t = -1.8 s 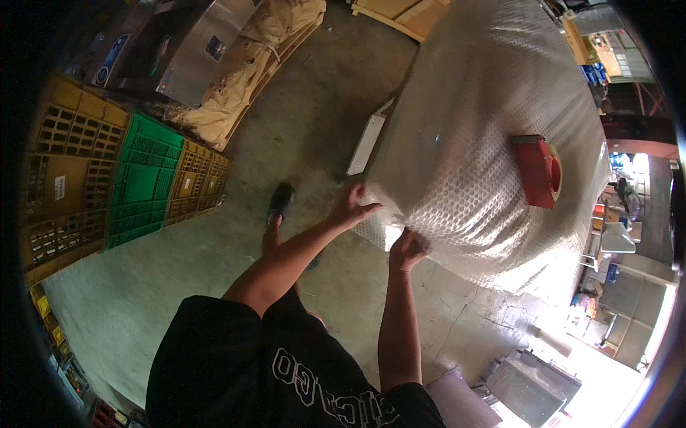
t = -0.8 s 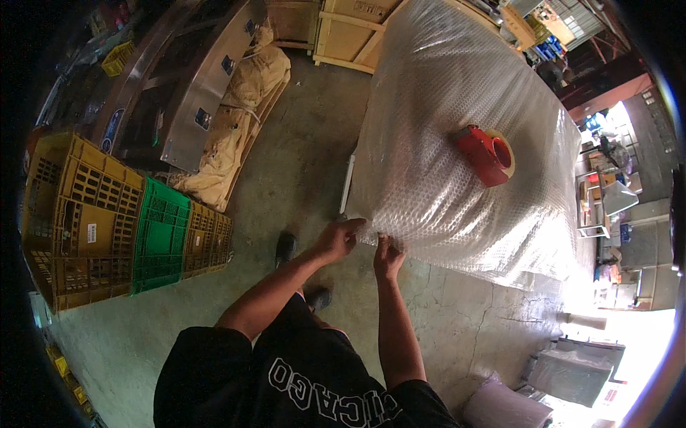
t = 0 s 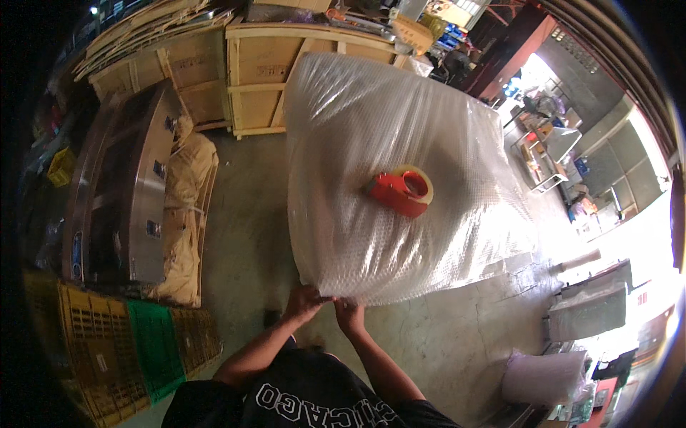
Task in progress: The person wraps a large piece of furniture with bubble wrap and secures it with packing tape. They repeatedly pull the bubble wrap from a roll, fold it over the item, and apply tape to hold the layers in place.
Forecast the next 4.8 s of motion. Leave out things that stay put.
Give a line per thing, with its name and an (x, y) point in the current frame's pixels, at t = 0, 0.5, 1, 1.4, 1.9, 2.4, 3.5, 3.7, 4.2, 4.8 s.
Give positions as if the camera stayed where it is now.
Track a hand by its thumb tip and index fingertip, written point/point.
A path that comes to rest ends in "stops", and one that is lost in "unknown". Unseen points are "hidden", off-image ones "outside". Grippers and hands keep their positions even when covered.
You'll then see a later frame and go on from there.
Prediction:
red packing tape dispenser: (402, 192) (406, 191) (417, 336) (402, 387) (356, 381) (347, 339) (344, 318) (339, 319) (340, 321) (340, 325)
large bubble wrap sheet: (397, 171) (398, 171) (400, 210) (400, 210) (400, 210) (400, 210) (391, 244) (391, 232) (389, 229) (386, 228)
left hand: (336, 302)/(324, 297) (337, 306)/(324, 301) (358, 351)/(359, 323) (392, 412)/(393, 402) (349, 295)/(343, 298) (311, 270)/(307, 247) (325, 306)/(319, 313) (318, 301)/(314, 300) (322, 308)/(320, 324) (316, 277)/(312, 280)
right hand: (334, 301)/(338, 295) (410, 210)/(414, 185) (418, 365)/(437, 345) (390, 405)/(413, 390) (345, 401)/(367, 373) (339, 361)/(356, 329) (339, 334)/(354, 304) (336, 336)/(349, 305) (334, 330)/(351, 306) (333, 343)/(348, 314)

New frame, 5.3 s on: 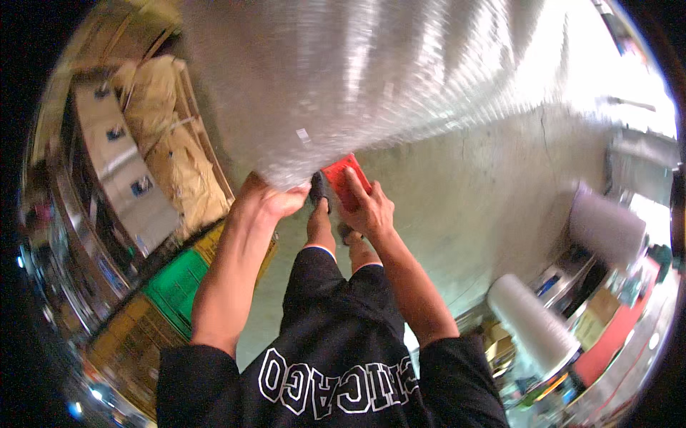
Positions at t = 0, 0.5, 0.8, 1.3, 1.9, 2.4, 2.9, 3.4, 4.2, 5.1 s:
red packing tape dispenser: (346, 182) (322, 149) (325, 144) (353, 227) (348, 229) (315, 168) (328, 168) (381, 225) hidden hidden
large bubble wrap sheet: (364, 64) (308, 62) (290, 52) (358, 44) (358, 44) (358, 44) (345, 32) outside outside outside
left hand: (275, 141)/(283, 144) (251, 163)/(265, 163) (317, 169)/(326, 139) (349, 169)/(345, 177) (256, 104)/(247, 109) (248, 65)/(239, 52) (284, 134)/(314, 133) (277, 116)/(292, 111) (503, 128)/(493, 120) (588, 72)/(580, 73)
right hand: (342, 206)/(349, 168) (320, 180)/(323, 139) (316, 176)/(324, 139) (355, 257)/(366, 220) (351, 263)/(366, 234) (316, 198)/(322, 161) (315, 183)/(323, 156) (374, 244)/(387, 227) unknown

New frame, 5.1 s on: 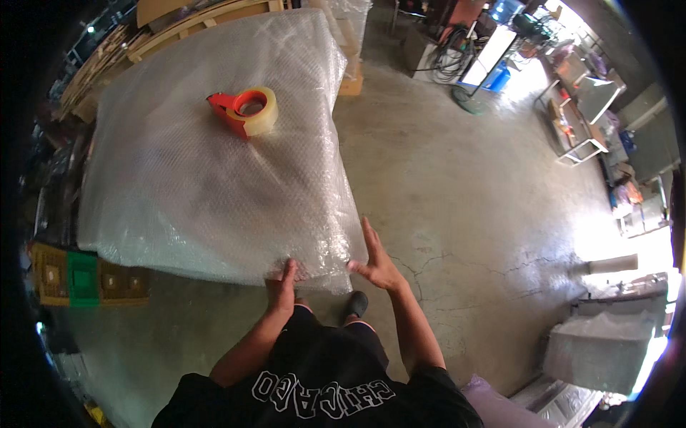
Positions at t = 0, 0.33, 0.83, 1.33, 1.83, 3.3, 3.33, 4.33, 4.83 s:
red packing tape dispenser: (245, 112) (245, 112) (245, 112) (245, 112) (245, 112) (245, 112) (245, 112) (266, 106) (325, 268)
large bubble wrap sheet: (225, 160) (224, 157) (225, 152) (226, 157) (223, 154) (207, 162) (209, 166) (215, 156) (221, 147)
left hand: (289, 262)/(290, 262) (277, 247)/(280, 239) (281, 257)/(281, 239) (275, 259)/(266, 243) (296, 273)/(286, 255) (325, 237)/(327, 236) (326, 239)/(327, 238) (332, 258)/(332, 250) (315, 259)/(318, 256)
right hand: (347, 262)/(367, 218) (352, 257)/(345, 229) (265, 249)/(274, 231) (320, 259)/(342, 250) (313, 227)/(306, 237) (324, 237)/(328, 228) (325, 238)/(328, 229) (280, 121)/(286, 89) (303, 289)/(343, 271)

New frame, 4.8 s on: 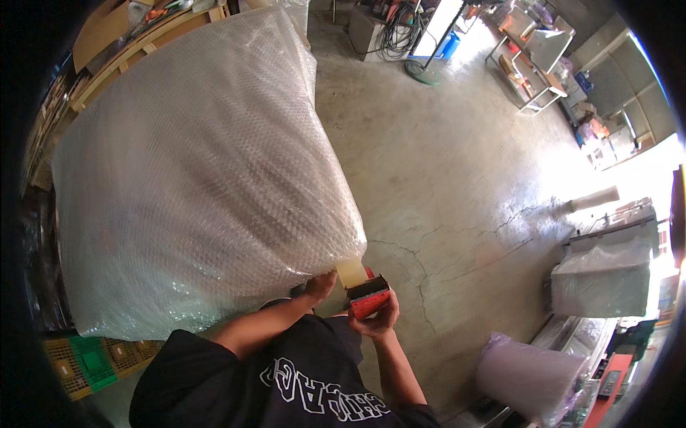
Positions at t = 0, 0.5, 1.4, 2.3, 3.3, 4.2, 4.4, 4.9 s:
red packing tape dispenser: (363, 289) (360, 290) (350, 278) (355, 274) (367, 309) (338, 262) (339, 262) (336, 281)
large bubble wrap sheet: (204, 182) (232, 177) (232, 177) (232, 177) (230, 205) (253, 190) (246, 184) (228, 169)
left hand: (334, 274)/(334, 270) (359, 287)/(358, 278) (321, 220)/(327, 207) (383, 258)/(385, 247) (316, 271)/(326, 270) (333, 330)/(340, 316) (310, 270)/(325, 252) (303, 250)/(312, 239)
right hand: (346, 314)/(384, 288) (337, 308)/(377, 291) (344, 303)/(353, 274) (349, 290)/(354, 262) (362, 332)/(373, 298) (329, 282)/(339, 256) (335, 283)/(340, 257) (317, 280)/(323, 261)

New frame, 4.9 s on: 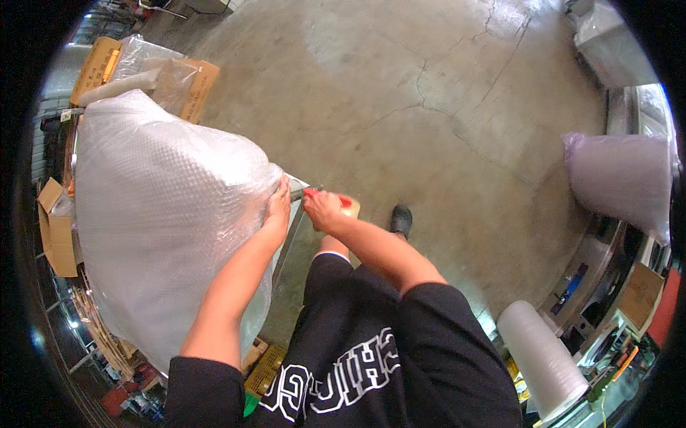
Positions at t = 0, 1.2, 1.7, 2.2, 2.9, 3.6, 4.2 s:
red packing tape dispenser: (334, 204) (303, 212) (312, 194) (304, 186) (404, 243) (203, 365) (223, 382)
large bubble wrap sheet: (171, 219) (155, 232) (155, 232) (163, 225) (162, 255) (170, 328) (170, 344)
left hand: (282, 206)/(282, 189) (227, 193)/(229, 196) (195, 180)/(189, 157) (288, 216)/(289, 195) (321, 164)/(305, 159) (234, 359)/(235, 351) (245, 373)/(252, 373)
right hand: (315, 219)/(309, 198) (326, 238)/(302, 201) (330, 214)/(302, 187) (311, 208)/(297, 184) (399, 256)/(408, 225) (215, 378)/(184, 351) (231, 392)/(208, 370)

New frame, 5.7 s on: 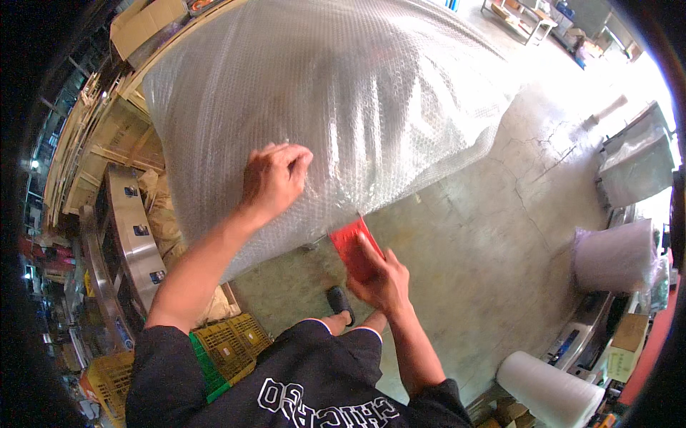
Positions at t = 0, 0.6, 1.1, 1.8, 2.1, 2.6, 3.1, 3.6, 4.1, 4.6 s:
red packing tape dispenser: (356, 246) (353, 249) (345, 247) (328, 224) (325, 218) (332, 235) (363, 257) (444, 230) (444, 164) (447, 178)
large bubble wrap sheet: (322, 112) (307, 152) (292, 165) (284, 164) (286, 152) (285, 143) (383, 82) (383, 82) (383, 82) (358, 109)
left hand: (307, 157)/(305, 154) (309, 231)/(317, 229) (292, 225)/(292, 228) (290, 221)/(301, 215) (313, 273)/(326, 249) (302, 240)/(328, 215) (335, 251)/(327, 238) (430, 204)/(430, 212) (435, 146)/(428, 128) (387, 166)/(392, 168)
right hand: (350, 277)/(361, 234) (352, 279)/(360, 234) (346, 275)/(350, 237) (325, 252)/(333, 216) (320, 245)/(331, 211) (327, 257)/(334, 226) (355, 280)/(367, 251) (440, 261)/(452, 218) (441, 189)/(446, 152) (443, 204)/(449, 164)

